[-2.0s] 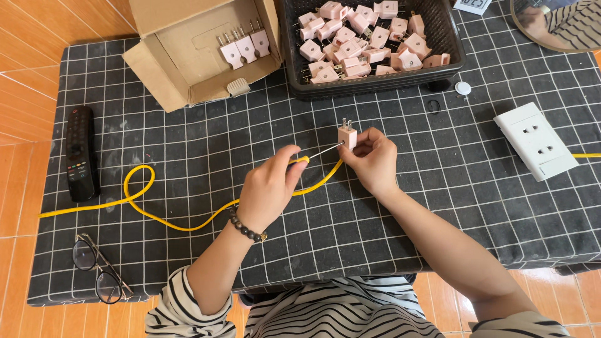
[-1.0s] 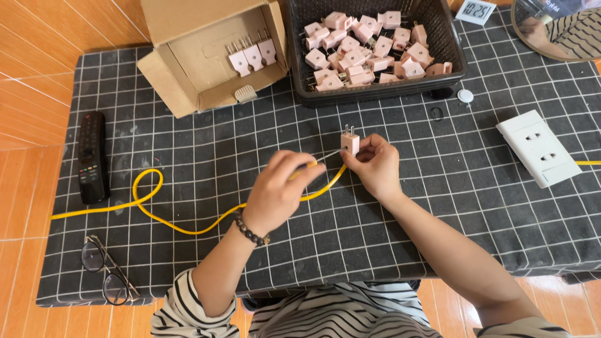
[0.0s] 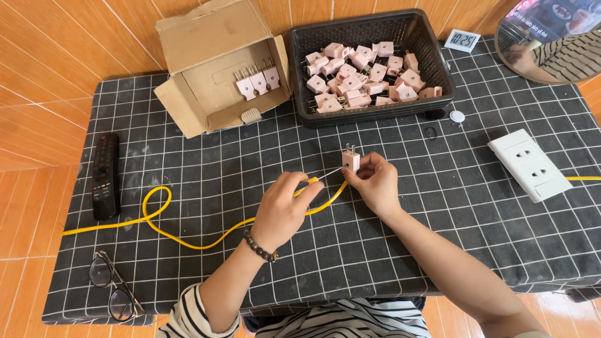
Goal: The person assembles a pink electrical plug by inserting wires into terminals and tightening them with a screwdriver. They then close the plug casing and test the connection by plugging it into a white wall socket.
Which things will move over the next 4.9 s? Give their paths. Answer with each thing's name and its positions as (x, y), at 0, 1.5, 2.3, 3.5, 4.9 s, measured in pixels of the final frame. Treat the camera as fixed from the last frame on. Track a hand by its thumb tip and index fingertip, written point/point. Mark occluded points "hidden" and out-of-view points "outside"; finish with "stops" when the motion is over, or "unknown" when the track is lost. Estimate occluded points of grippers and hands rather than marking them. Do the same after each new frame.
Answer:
pink plug on yellow cable: (351, 161) (349, 158) (360, 167) (336, 186) (326, 177)
yellow-handled screwdriver: (316, 180) (270, 154) (263, 158) stops
white double socket: (530, 165) (530, 165) (530, 165) (504, 165) (343, 183)
yellow plug cable: (199, 248) (195, 247) (196, 249) (178, 267) (169, 269)
yellow socket cable: (584, 178) (584, 178) (584, 178) (577, 178) (492, 185)
left hand: (309, 190)/(319, 184) (266, 162)/(266, 152) (332, 200)/(338, 177) (332, 197)/(330, 184) (328, 182)/(332, 163)
right hand: (341, 171)/(354, 166) (343, 169)/(349, 162) (361, 170)/(347, 163) (483, 155)/(510, 152) (329, 206)/(333, 161)

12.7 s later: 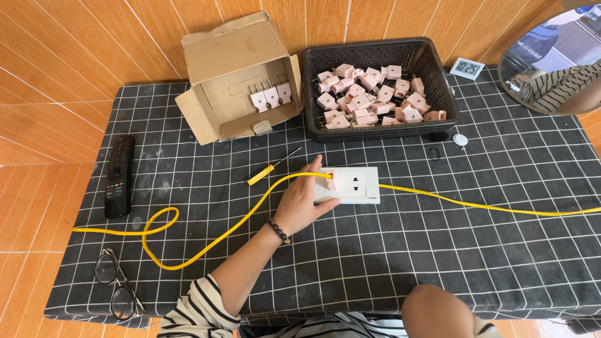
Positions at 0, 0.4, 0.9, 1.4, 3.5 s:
left hand: (336, 203)/(318, 159) (337, 202)/(329, 177) (336, 202)/(327, 183) (336, 201)/(328, 174) (336, 201)/(327, 180)
right hand: (427, 319)/(422, 324) outside outside outside/(413, 337) outside

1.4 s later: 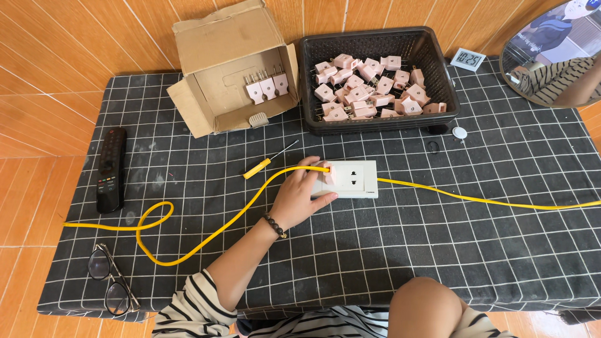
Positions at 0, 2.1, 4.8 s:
right hand: outside/(409, 330) (408, 337)/outside outside

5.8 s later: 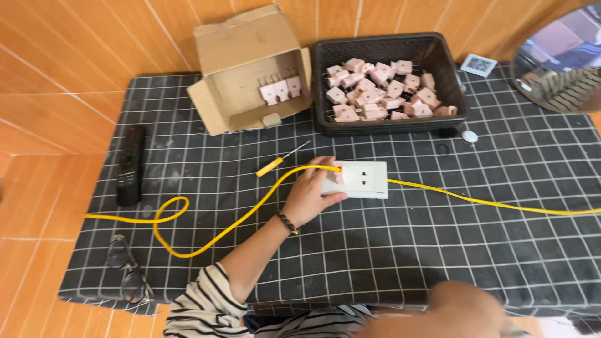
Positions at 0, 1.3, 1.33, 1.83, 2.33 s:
pink plug on yellow cable: (340, 174) (369, 165) (368, 166) (364, 169) (362, 171)
yellow plug cable: (193, 254) (211, 232) (211, 230) (210, 224) (208, 229)
right hand: (369, 328)/(403, 315) (364, 176)/(364, 159) (364, 176)/(365, 159) (361, 180)/(364, 161) (377, 260)/(371, 213)

